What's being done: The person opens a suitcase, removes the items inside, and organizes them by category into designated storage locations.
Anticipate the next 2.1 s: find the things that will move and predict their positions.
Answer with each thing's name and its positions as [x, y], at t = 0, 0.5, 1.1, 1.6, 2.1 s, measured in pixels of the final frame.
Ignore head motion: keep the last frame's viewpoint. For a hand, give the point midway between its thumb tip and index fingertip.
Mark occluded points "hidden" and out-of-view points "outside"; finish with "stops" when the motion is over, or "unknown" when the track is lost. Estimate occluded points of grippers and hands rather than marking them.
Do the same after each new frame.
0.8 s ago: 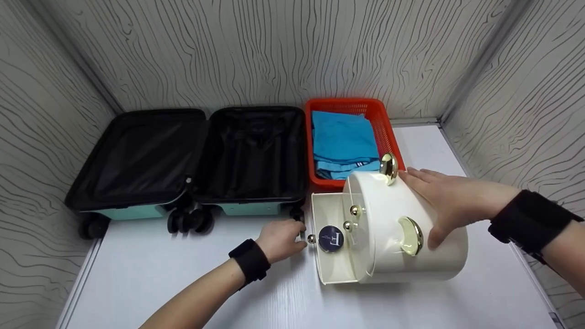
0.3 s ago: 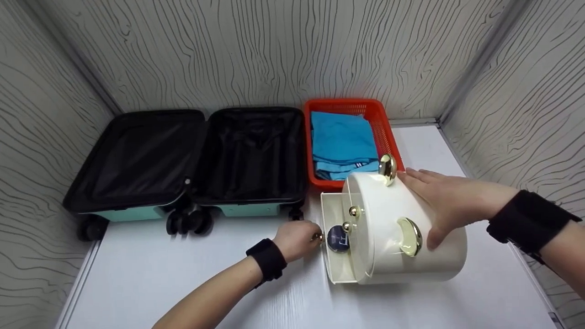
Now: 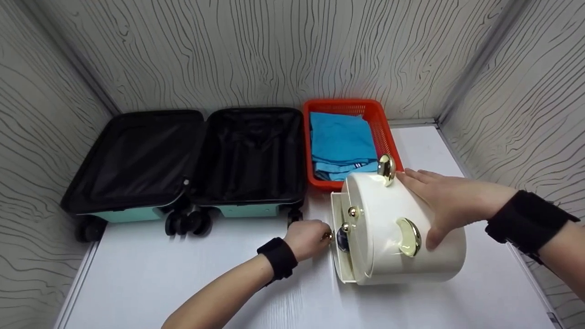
left hand: [334, 247] [347, 248] [323, 206] [261, 168] [253, 169]
right hand: [417, 216] [416, 216] [416, 213] [397, 189] [402, 182]

